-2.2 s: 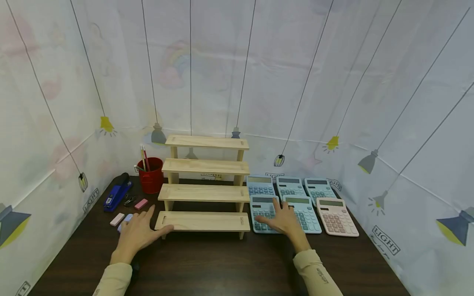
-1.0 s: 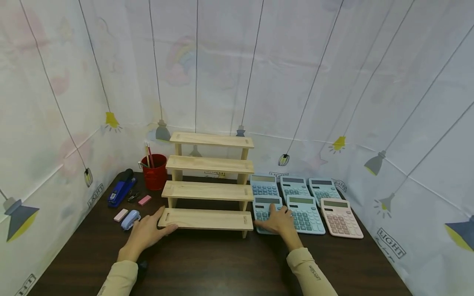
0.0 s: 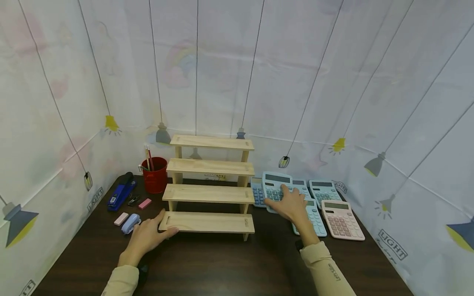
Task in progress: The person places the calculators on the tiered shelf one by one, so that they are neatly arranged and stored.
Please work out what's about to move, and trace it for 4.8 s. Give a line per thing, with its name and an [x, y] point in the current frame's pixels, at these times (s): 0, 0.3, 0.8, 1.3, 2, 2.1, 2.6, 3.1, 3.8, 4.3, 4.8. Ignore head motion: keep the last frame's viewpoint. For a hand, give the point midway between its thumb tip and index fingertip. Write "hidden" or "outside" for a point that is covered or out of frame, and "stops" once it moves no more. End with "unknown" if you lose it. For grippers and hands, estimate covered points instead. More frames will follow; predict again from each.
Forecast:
light blue calculator with teal keys: [278, 192] [274, 174] [261, 150] [248, 144] [230, 141] [226, 140] [209, 139] [198, 138] [194, 137] stops
right hand: [281, 190] [277, 173] [266, 150] [251, 144] [234, 143] [231, 142] [214, 141] [203, 140] [202, 136] [228, 151] [269, 176]

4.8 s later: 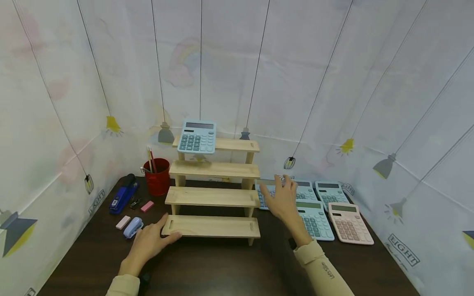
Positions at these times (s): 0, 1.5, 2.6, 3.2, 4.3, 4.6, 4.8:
light blue calculator with teal keys and greenish display: [313, 220] [311, 218] [311, 220] [306, 208] [277, 160] [269, 151] [264, 147]
right hand: [276, 179] [314, 214] [313, 217] [309, 204] [280, 161] [273, 153] [268, 148]

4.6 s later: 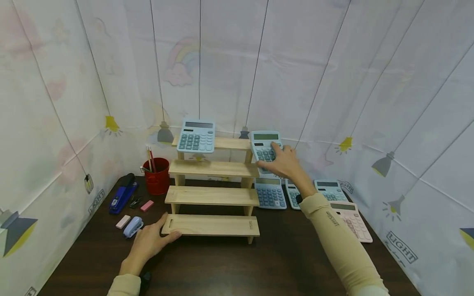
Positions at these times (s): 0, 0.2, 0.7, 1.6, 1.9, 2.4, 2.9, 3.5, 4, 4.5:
light blue calculator with teal keys and greenish display: [268, 150] [263, 146] [253, 144] [237, 139] [233, 139] stops
right hand: [272, 152] [267, 147] [257, 144] [242, 140] [238, 139] [241, 137] [262, 146] [289, 171] [322, 191] [349, 205]

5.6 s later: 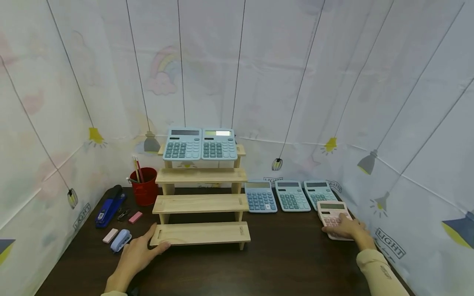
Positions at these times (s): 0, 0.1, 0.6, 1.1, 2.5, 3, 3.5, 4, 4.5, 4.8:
pink calculator: [336, 220] [337, 220] [336, 222] [330, 224] [277, 197] [263, 183] [250, 178] [237, 178] [230, 178] [227, 178]
right hand: [337, 218] [338, 218] [338, 220] [334, 221] [283, 197] [268, 185] [256, 182] [245, 183] [237, 181] [234, 180]

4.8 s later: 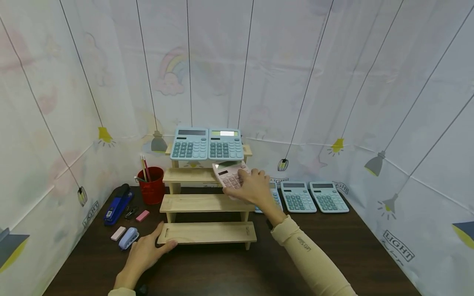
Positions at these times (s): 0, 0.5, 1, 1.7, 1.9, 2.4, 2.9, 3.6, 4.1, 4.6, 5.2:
pink calculator: [233, 178] [230, 177] [225, 178] [206, 174] [200, 173] [191, 171] stops
right hand: [240, 180] [235, 177] [231, 184] [216, 181] [211, 179] [203, 178] [206, 179] [272, 186] [291, 198] [278, 201] [272, 199]

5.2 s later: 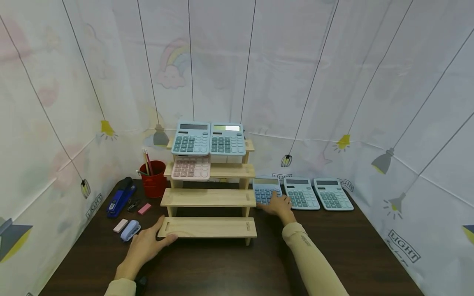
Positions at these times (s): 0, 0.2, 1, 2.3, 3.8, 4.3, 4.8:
blue calculator with blue keys: [267, 192] [267, 193] [268, 193] [276, 195] [256, 175] [244, 176] [234, 175]
right hand: [274, 195] [273, 195] [274, 196] [284, 197] [265, 180] [254, 182] [244, 180]

